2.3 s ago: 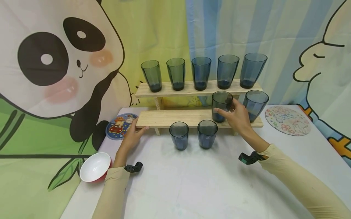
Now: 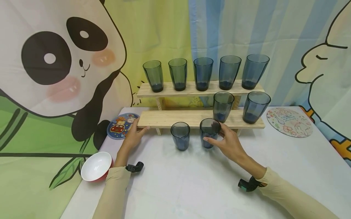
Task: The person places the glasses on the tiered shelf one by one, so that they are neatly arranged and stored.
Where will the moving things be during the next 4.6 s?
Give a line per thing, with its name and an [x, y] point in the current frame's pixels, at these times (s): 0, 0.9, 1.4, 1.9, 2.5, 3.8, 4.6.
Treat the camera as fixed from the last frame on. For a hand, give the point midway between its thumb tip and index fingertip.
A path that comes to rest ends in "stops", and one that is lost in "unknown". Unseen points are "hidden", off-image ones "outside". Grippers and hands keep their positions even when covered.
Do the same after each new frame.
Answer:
blue-grey drinking glass: [210, 133] [194, 111] [192, 108] stops
blue-grey drinking glass: [180, 136] [180, 136] [180, 136] [180, 136] [181, 136] [167, 116] [160, 107]
right hand: [207, 130] [189, 107] [189, 103] [198, 107] [182, 134] [164, 117] [157, 106]

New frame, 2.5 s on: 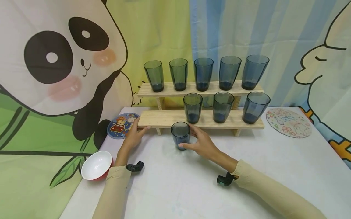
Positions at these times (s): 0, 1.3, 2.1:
blue-grey drinking glass: [181, 136] [168, 116] [161, 107]
right hand: [182, 134] [165, 117] [157, 106]

